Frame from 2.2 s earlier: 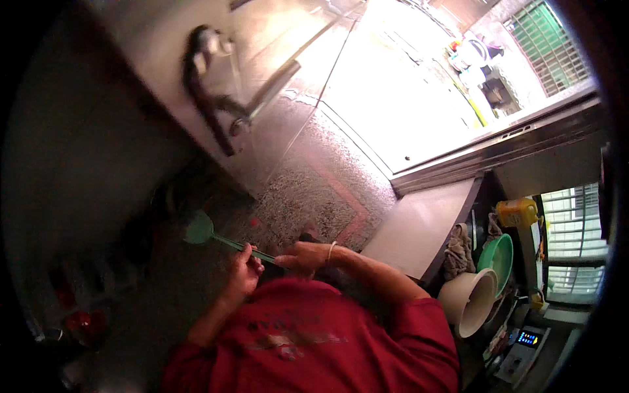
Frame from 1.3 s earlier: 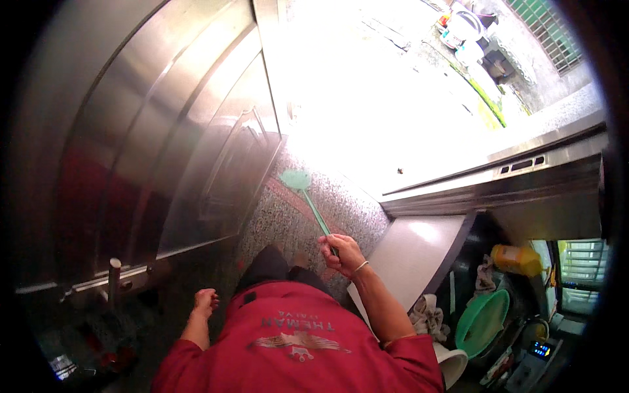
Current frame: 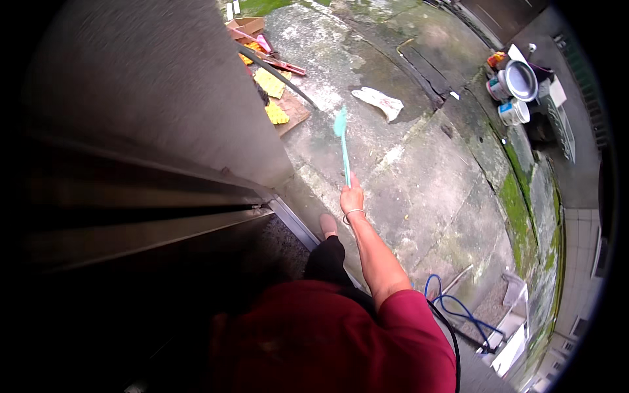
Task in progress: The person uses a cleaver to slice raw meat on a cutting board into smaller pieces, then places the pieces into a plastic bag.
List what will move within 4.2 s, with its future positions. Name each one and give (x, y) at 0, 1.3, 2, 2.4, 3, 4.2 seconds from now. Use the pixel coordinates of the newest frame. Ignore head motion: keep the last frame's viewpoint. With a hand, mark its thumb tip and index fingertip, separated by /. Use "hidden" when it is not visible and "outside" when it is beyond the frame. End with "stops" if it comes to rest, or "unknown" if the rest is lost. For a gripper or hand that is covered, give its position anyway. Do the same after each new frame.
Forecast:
green fly swatter: (343, 140) (320, 160) (269, 256) (236, 289) (232, 384) outside
left hand: (225, 315)/(227, 316) (264, 337)/(265, 336) (276, 326)/(278, 325) (268, 338)/(271, 337) (290, 359)/(294, 359) (238, 386)/(235, 388)
right hand: (347, 185)/(352, 171) (335, 190)/(331, 184) (288, 240)/(284, 242) (239, 275)/(238, 273) (214, 365)/(214, 362) (165, 382)/(168, 379)

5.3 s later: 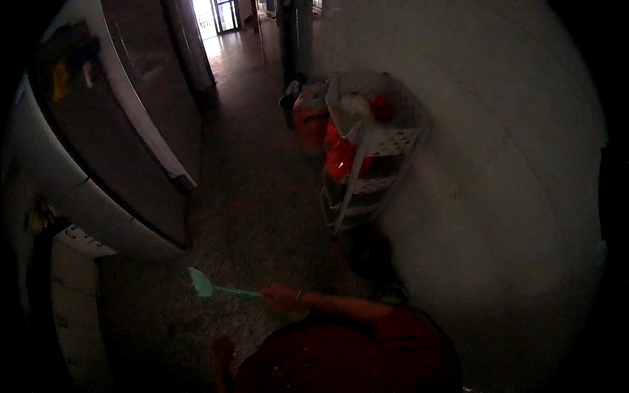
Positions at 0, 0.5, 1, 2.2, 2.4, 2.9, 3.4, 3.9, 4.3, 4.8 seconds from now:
green fly swatter: (216, 289) (232, 214) (369, 102) hidden hidden hidden hidden hidden hidden hidden
left hand: (225, 342)/(224, 341) (251, 325)/(252, 327) (252, 322)/(254, 323) (259, 326)/(261, 331) (262, 326)/(263, 330) (273, 346)/(271, 346) (276, 370)/(278, 370) outside outside outside
right hand: (265, 299)/(266, 301) (298, 248)/(293, 244) (393, 156)/(392, 143) (441, 114)/(438, 109) (475, 118)/(473, 102) (463, 129)/(458, 100) (313, 191)/(291, 147) (125, 333)/(105, 309) (129, 361)/(125, 361) (116, 349)/(116, 348)

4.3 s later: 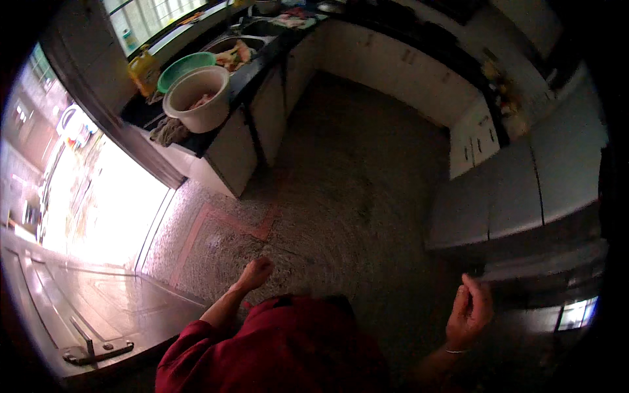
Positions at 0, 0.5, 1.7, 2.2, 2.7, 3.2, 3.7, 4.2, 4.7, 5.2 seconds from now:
left hand: (272, 269)/(271, 267) (281, 221)/(279, 221) (278, 115)/(277, 118) (291, 85)/(290, 88) (300, 58)/(299, 61) (294, 33)/(292, 34) stops
right hand: (464, 288)/(465, 279) (435, 186)/(434, 183) (354, 70)/(352, 70) (359, 48)/(357, 47) (351, 35)/(348, 35) (328, 24)/(326, 24) (312, 26)/(309, 20) (312, 27)/(308, 23) (315, 25)/(312, 20) (313, 15)/(310, 14)

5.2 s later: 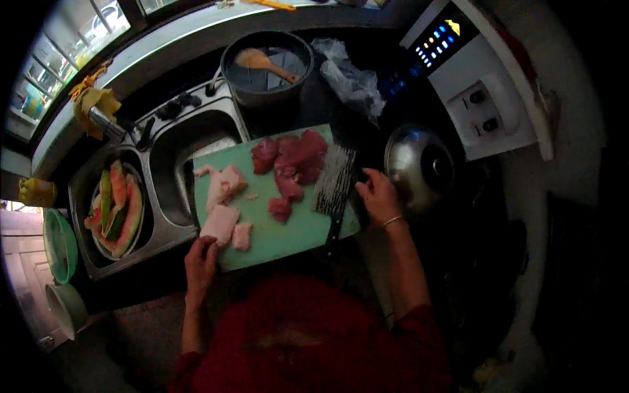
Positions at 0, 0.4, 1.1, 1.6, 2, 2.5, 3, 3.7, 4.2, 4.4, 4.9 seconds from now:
red meat chunk: (313, 141) (313, 141) (309, 140) (315, 135) (340, 107) (359, 82) hidden hidden hidden hidden hidden
red meat strip: hidden (304, 157) (304, 157) (304, 157) (304, 157) (304, 157) (304, 157) (322, 137) (350, 89) (344, 92) hidden
left hand: (214, 246)/(213, 239) (227, 260)/(225, 255) (239, 264)/(237, 257) (236, 271)/(235, 264) (236, 265)/(234, 258) (235, 269)/(233, 263) (235, 269)/(234, 263) (234, 275)/(232, 268) (236, 277)/(234, 271) (237, 278)/(235, 273) (240, 270)/(237, 264)
right hand: (359, 187)/(365, 170) (359, 109)/(359, 92) (322, 144)/(307, 129) (322, 141)/(315, 130) (346, 114)/(338, 101) (363, 85)/(361, 79) (339, 113)/(336, 104) (327, 145)/(320, 135) (348, 94)/(351, 89) (339, 99)/(339, 88) (295, 144)/(290, 128)

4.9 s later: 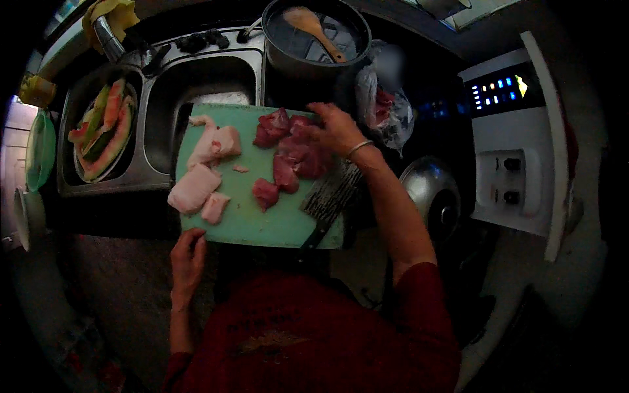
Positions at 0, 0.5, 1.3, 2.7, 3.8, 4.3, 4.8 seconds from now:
red meat chunk: (301, 125) (304, 125) (387, 103) hidden hidden hidden hidden
red meat slice: (291, 149) (291, 149) (291, 149) (291, 149) (338, 150) (395, 115) hidden
right hand: (310, 128)/(312, 108) (302, 129)/(309, 122) (396, 103)/(402, 105) (319, 168)/(321, 151) (359, 141)/(350, 137) (401, 112)/(404, 108) (330, 122)/(331, 104)

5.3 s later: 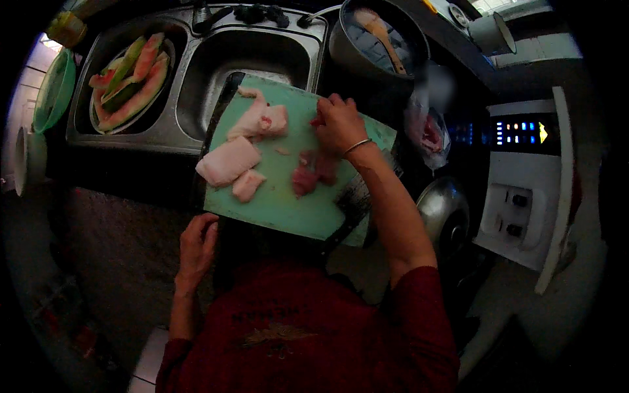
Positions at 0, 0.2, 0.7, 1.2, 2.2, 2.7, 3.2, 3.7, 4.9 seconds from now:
dark red meat chunk: (320, 119) (337, 102) (415, 146) (427, 120) hidden hidden hidden hidden hidden
long red meat piece: (326, 168) (326, 168) (326, 168) (326, 168) (327, 157) (349, 178) (449, 127) hidden hidden
small red meat chunk: (304, 181) (304, 181) (304, 181) (304, 181) (304, 181) (304, 181) (304, 181) (304, 181) (428, 127)
left hand: (213, 225)/(214, 217) (208, 223)/(209, 216) (210, 218)/(213, 211) (216, 223)/(218, 214) (223, 220)/(224, 210) (215, 221)/(217, 213) (222, 222)/(223, 214) (226, 227)/(228, 218) (225, 228)/(227, 219)
right hand: (320, 125)/(321, 111) (331, 104)/(333, 101) (424, 141)/(419, 131) (423, 119)/(430, 109) (324, 171)/(321, 157) (362, 180)/(360, 168) (445, 133)/(448, 124) (366, 156)/(365, 146) (436, 128)/(435, 121)

